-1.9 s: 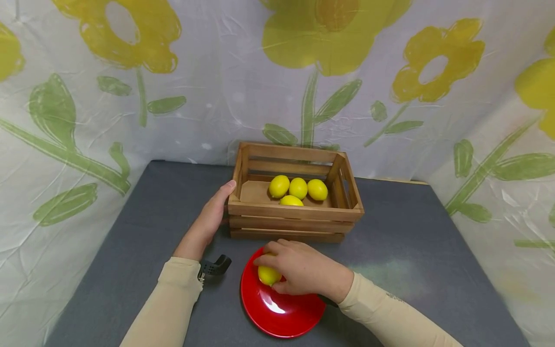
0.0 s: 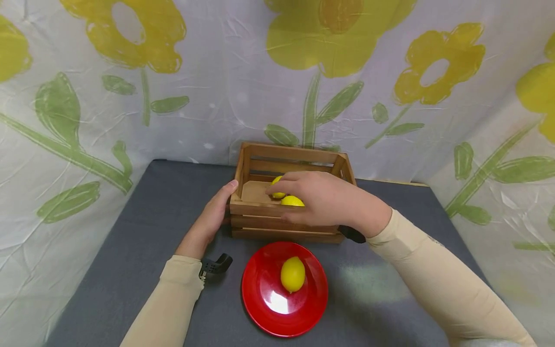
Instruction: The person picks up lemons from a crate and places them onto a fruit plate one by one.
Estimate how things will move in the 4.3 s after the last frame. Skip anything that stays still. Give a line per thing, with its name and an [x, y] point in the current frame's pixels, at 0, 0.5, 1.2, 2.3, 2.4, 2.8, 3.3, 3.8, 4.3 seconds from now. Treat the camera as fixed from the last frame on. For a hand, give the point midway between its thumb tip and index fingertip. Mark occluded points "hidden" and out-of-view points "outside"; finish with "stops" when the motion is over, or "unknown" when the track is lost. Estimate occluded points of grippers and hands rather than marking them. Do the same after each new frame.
right hand: [271, 207] [273, 180] [279, 183] [274, 199] [275, 200] [281, 203] [280, 207] [282, 207] [285, 201]

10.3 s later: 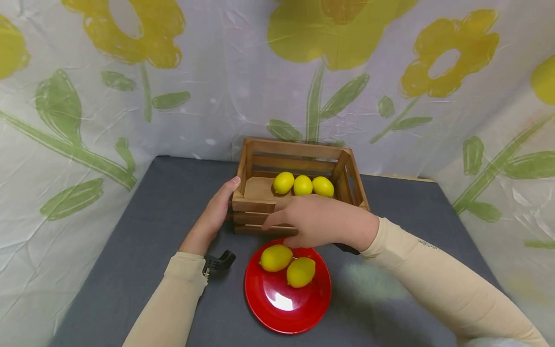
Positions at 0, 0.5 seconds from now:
right hand: [271, 238] [271, 200]

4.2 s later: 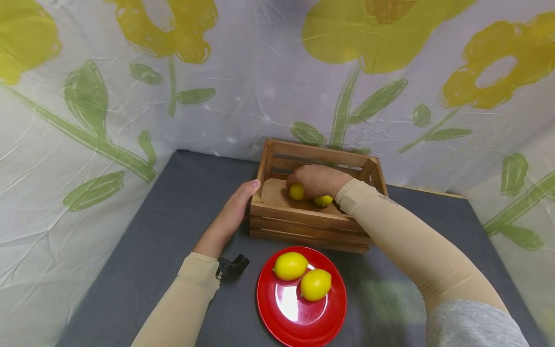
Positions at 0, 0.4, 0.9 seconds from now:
yellow lemon: [297, 192] [298, 188] [305, 181]

